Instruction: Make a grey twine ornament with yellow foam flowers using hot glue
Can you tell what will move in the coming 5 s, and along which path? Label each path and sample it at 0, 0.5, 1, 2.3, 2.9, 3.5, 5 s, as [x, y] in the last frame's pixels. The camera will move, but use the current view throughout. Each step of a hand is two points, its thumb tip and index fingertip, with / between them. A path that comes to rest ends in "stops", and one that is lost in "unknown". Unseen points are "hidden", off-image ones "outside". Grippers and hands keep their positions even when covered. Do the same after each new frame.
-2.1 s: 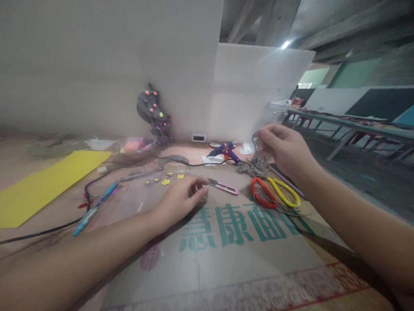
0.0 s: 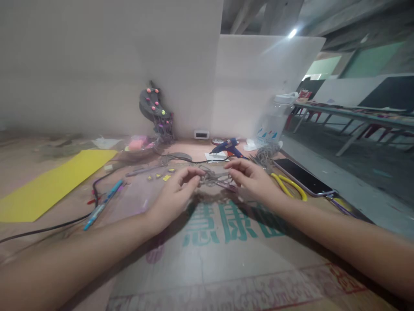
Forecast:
grey twine strand: [212, 178] [226, 163] [239, 167] [232, 180] [226, 174] stops
yellow foam flower: [198, 198] [198, 198] [198, 198] hidden [199, 198] [205, 197] [214, 193]
left hand: [199, 177]/[203, 175] [191, 172]/[196, 168] [185, 166]/[189, 164] [214, 204]/[218, 200] [196, 194]/[201, 197] [203, 197]/[206, 197] [201, 193]/[212, 189]
right hand: [229, 171]/[225, 170] [276, 129]/[279, 133] unknown

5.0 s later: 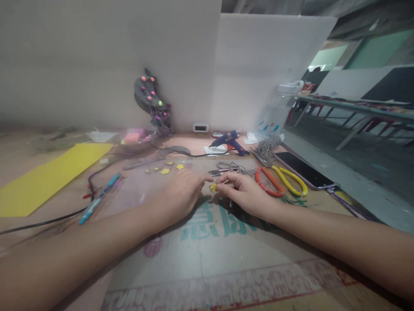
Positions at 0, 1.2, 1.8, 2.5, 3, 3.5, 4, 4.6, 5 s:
grey twine strand: [228, 167] [227, 167] [227, 167] [226, 167] [222, 165] [217, 181] stops
yellow foam flower: [213, 187] [213, 190] [213, 190] [212, 192] [208, 186] [205, 178] [202, 172] [200, 170] [199, 171]
blue hot glue gun: [228, 140] [228, 140] [228, 140] [228, 140] [228, 140] [228, 140] [230, 135] [238, 169] [234, 175]
left hand: [200, 187]/[211, 182] [205, 188]/[210, 180] [201, 187]/[207, 183] [202, 185]/[212, 186] [208, 183]/[207, 190] [203, 177]/[203, 184] [199, 172]/[199, 180] [196, 170]/[195, 178] [196, 170]/[194, 177]
right hand: [215, 186]/[216, 190] [215, 189]/[216, 192] [215, 189]/[217, 193] [216, 190]/[216, 194] [211, 183]/[212, 188] [236, 146]/[239, 138] [228, 144]/[230, 143] [229, 177]/[229, 177] [224, 186]/[226, 184]

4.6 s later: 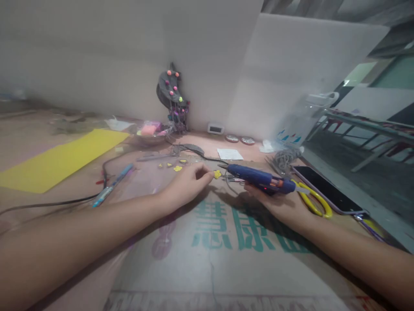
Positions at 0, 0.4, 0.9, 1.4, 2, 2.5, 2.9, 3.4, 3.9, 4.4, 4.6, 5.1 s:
blue hot glue gun: [259, 178] [254, 185] [254, 182] [254, 183] stops
right hand: [248, 185]/[247, 186] [242, 195]/[243, 192] [243, 192]/[248, 192] [242, 193]/[248, 193] [242, 193]/[246, 192] [241, 193]/[245, 192] [242, 193]/[245, 192] [244, 190]/[250, 193] [244, 190]/[250, 193] [244, 190]/[251, 193] [244, 190]/[251, 193] [244, 192]/[246, 192]

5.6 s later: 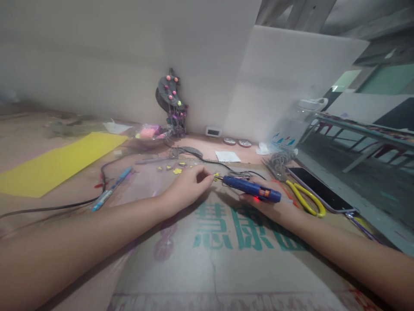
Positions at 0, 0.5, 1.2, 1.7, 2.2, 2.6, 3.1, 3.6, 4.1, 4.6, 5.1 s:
grey twine strand: [234, 190] [234, 190] [234, 190] [234, 190] [237, 177] [236, 179] [243, 179] [237, 178] stops
yellow foam flower: [216, 177] [217, 176] [218, 178] [218, 178] [218, 178] [218, 177] [218, 177] [220, 181] [223, 187] stops
blue hot glue gun: [250, 187] [263, 176] [246, 147] [243, 149] stops
left hand: [213, 177]/[210, 182] [213, 176]/[211, 181] [215, 177]/[211, 184] [215, 177]/[212, 183] [215, 177]/[212, 184] [215, 177]/[211, 183] [214, 178]/[211, 183] [215, 182]/[214, 186] [218, 185]/[217, 192] [218, 189]/[217, 196] [220, 187]/[220, 194]
right hand: [242, 195]/[241, 192] [253, 182]/[249, 183] [242, 153]/[244, 153] [248, 163]/[254, 162] [229, 193]/[233, 191] [238, 186]/[231, 187] [240, 200]/[227, 204] [235, 187]/[231, 191] [231, 189]/[230, 191] [229, 191]/[228, 186] [228, 188]/[227, 193]

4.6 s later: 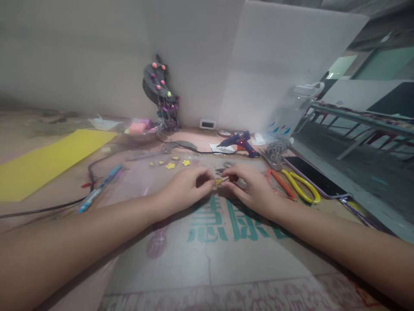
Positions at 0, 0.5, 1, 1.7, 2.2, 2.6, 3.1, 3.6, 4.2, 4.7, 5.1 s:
left hand: [212, 182]/[212, 189] [214, 180]/[214, 187] [219, 185]/[217, 181] [215, 181]/[218, 186] [217, 186]/[220, 187] [213, 179]/[217, 182] stops
right hand: [223, 183]/[222, 178] [223, 180]/[222, 185] [222, 181]/[222, 186] [222, 182]/[220, 187] [222, 183]/[221, 188] [224, 179]/[219, 182] [221, 181]/[223, 183] [222, 182]/[223, 185] [225, 178]/[223, 184] [222, 180]/[225, 182] [222, 180]/[223, 177]

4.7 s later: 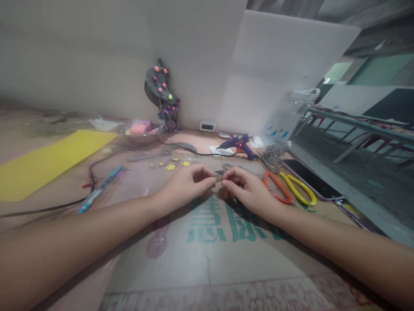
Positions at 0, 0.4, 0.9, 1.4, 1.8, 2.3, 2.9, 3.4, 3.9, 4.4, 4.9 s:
right hand: [221, 182]/[224, 183] [221, 182]/[222, 179] [221, 183]/[222, 187] [223, 182]/[219, 187] [222, 184]/[219, 189] [221, 183]/[221, 190] [221, 185]/[220, 188] [222, 183]/[220, 189] [221, 184]/[220, 189] [232, 171]/[225, 167] [230, 174]/[228, 184]

